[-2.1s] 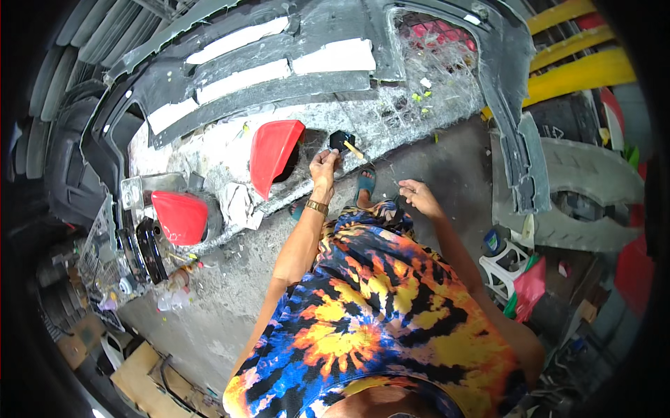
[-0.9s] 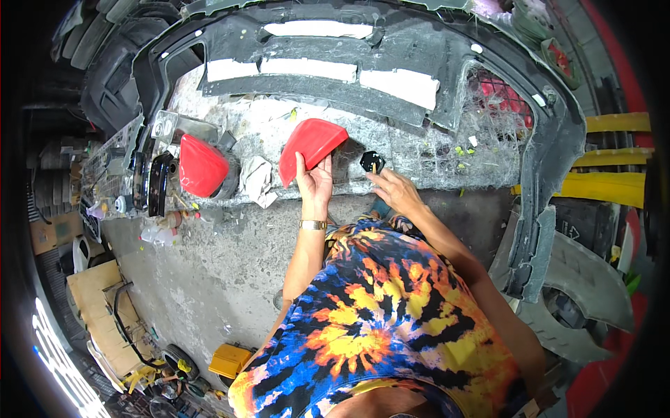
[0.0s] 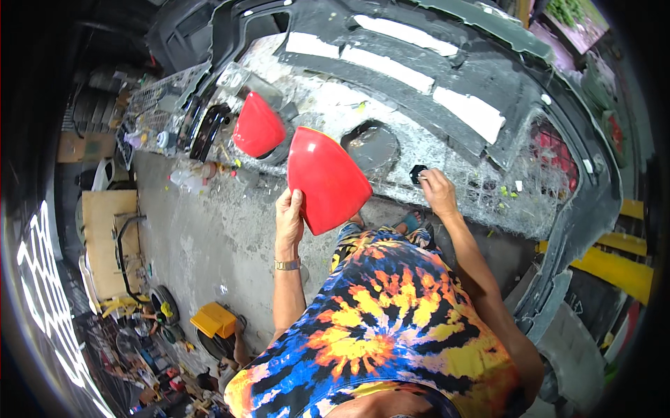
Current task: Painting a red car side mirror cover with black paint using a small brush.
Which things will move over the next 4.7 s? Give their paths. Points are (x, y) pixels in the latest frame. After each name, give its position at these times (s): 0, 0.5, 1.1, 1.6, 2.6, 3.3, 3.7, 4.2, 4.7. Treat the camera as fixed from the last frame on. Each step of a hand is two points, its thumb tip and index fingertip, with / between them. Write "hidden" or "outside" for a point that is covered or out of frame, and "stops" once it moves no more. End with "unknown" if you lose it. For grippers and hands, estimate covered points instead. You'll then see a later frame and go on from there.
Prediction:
red side mirror cover: (326, 181) (331, 217) (306, 213) (337, 206) (340, 218) (341, 215) stops
small wooden-handled paintbrush: (423, 178) (437, 168) (449, 180) (468, 177) (335, 206) (329, 188) (332, 175) (327, 184) (330, 200)
left hand: (298, 191)/(305, 182) (297, 211)/(317, 202) (292, 243)/(291, 222) (301, 228)/(308, 205) (311, 258)/(311, 220) unknown
right hand: (422, 182)/(423, 176) (451, 165)/(448, 164) (460, 184)/(455, 182) (480, 183)/(473, 180) (333, 204)/(330, 208) (321, 197)/(319, 192) (327, 181)/(326, 179) (324, 187)/(326, 185) (330, 200)/(329, 200)

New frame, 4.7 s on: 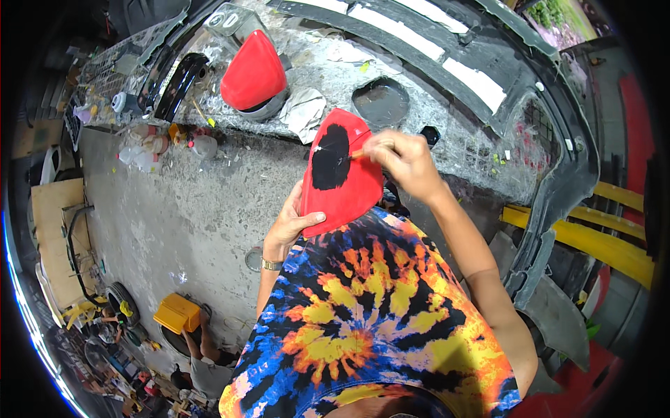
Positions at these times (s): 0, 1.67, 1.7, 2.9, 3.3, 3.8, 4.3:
red side mirror cover: (341, 173) (366, 157) (366, 157) (352, 171) stops
small wooden-handled paintbrush: (361, 153) (449, 138) (443, 138) (403, 126) (400, 143) (386, 180) (377, 172)
left hand: (326, 215)/(319, 174) (344, 192)/(336, 151) (343, 193)/(336, 152) (326, 214)/(320, 168) (326, 213)/(320, 168) (331, 214)/(323, 169) (339, 215)/(326, 170)
right hand: (374, 149)/(370, 149) (470, 137)/(460, 136) (469, 135)/(458, 135) (412, 133)/(411, 128) (408, 143)/(408, 140) (394, 183)/(392, 180) (380, 183)/(383, 176)

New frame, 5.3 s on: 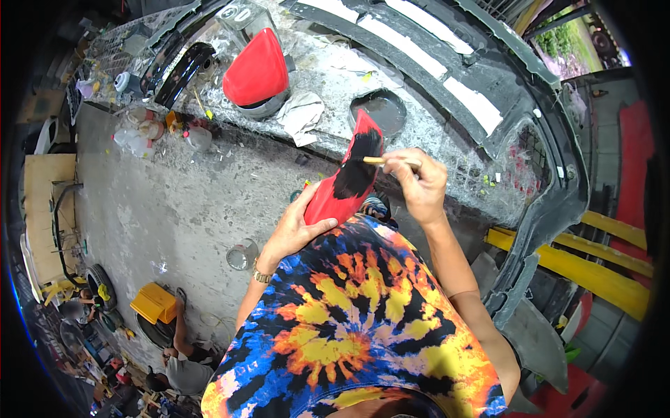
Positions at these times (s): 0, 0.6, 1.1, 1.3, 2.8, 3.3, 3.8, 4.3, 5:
small wooden-handled paintbrush: (380, 161) (368, 204) (381, 182) (382, 173) (382, 162) (378, 189) (385, 171) (395, 155) (400, 125)
left hand: (338, 222)/(326, 183) (337, 221)/(324, 183) (333, 224)/(324, 192) (333, 226)/(323, 193) (333, 226)/(324, 194) (330, 225)/(321, 189) (332, 224)/(322, 191) (331, 228)/(323, 195) (331, 230)/(324, 197)
right hand: (390, 162)/(389, 157) (373, 211)/(375, 205) (395, 174)/(390, 174) (396, 163)/(391, 164) (395, 149)/(390, 152) (395, 196)/(391, 189) (402, 176)/(398, 171) (412, 156)/(406, 152) (420, 113)/(412, 118)

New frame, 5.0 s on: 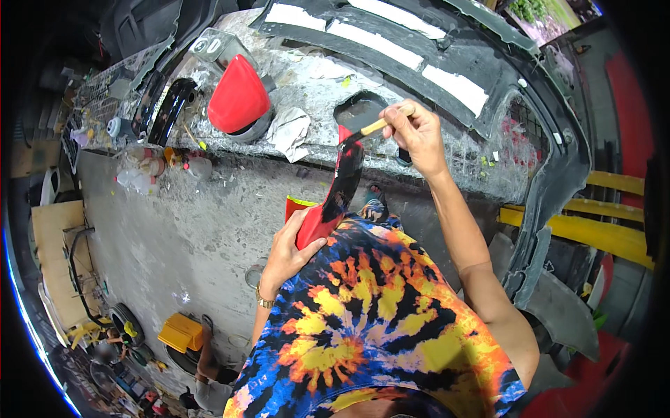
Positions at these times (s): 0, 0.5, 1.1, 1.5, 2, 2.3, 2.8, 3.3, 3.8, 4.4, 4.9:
small wooden-handled paintbrush: (374, 126) (372, 169) (371, 181) (379, 125) (376, 128) (376, 107) (373, 105) (385, 122) (383, 122) (381, 121) (377, 117)
right hand: (391, 111)/(384, 117) (393, 169)/(386, 166) (392, 180)/(385, 178) (396, 124)/(387, 123) (390, 106)/(384, 119) (387, 90)/(383, 100) (382, 85)/(379, 95) (413, 111)/(400, 112) (407, 117)/(395, 119) (394, 103)/(388, 116) (393, 98)/(385, 108)

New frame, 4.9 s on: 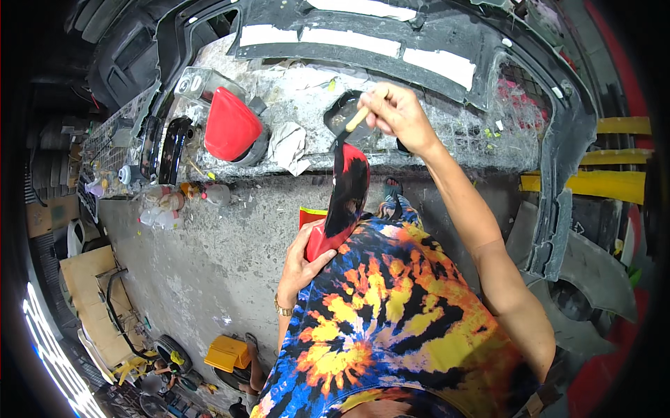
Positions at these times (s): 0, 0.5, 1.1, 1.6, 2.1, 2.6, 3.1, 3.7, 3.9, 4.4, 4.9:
red side mirror cover: (343, 204) (339, 201) (339, 199) (345, 200) (299, 193) (313, 193) (324, 185) (347, 188) (348, 188) (346, 190) (343, 192)
small wooden-handled paintbrush: (357, 119) (359, 169) (352, 184) (356, 113) (407, 108) (405, 150) (412, 140) (414, 132) (393, 168) (387, 164) (382, 158)
left hand: (336, 251)/(325, 222) (335, 249)/(320, 221) (336, 249)/(323, 221) (337, 251)/(327, 222) (302, 240)/(277, 210) (296, 235)/(282, 204) (302, 216)/(293, 194) (321, 214)/(319, 191) (321, 214)/(318, 190) (319, 217)/(317, 191) (317, 218)/(315, 194)
right hand: (367, 97)/(363, 108) (374, 173)/(369, 168) (365, 169)/(364, 171) (362, 91)/(368, 105) (422, 104)/(415, 103) (407, 153)/(406, 148) (420, 132)/(416, 137) (432, 118)/(424, 123) (401, 171)/(400, 167) (396, 170)/(394, 165) (389, 168)/(387, 159)

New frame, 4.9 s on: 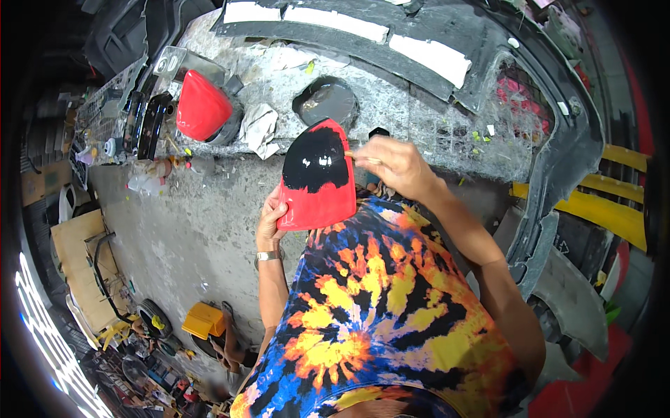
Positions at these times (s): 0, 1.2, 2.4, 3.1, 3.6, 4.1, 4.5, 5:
small wooden-handled paintbrush: (355, 155) (347, 126) (356, 172) (355, 177) (349, 121) (325, 123) (343, 106) (361, 100)
left hand: (288, 205)/(291, 178) (281, 204)/(287, 178) (279, 213)/(281, 182) (278, 220)/(280, 185) stops
right hand: (361, 166)/(360, 156) (356, 132)/(355, 126) (362, 174)/(364, 167) (367, 178)/(366, 171) (357, 108)/(357, 110) (342, 115)/(337, 119) (357, 94)/(354, 96) (372, 87)/(372, 91)

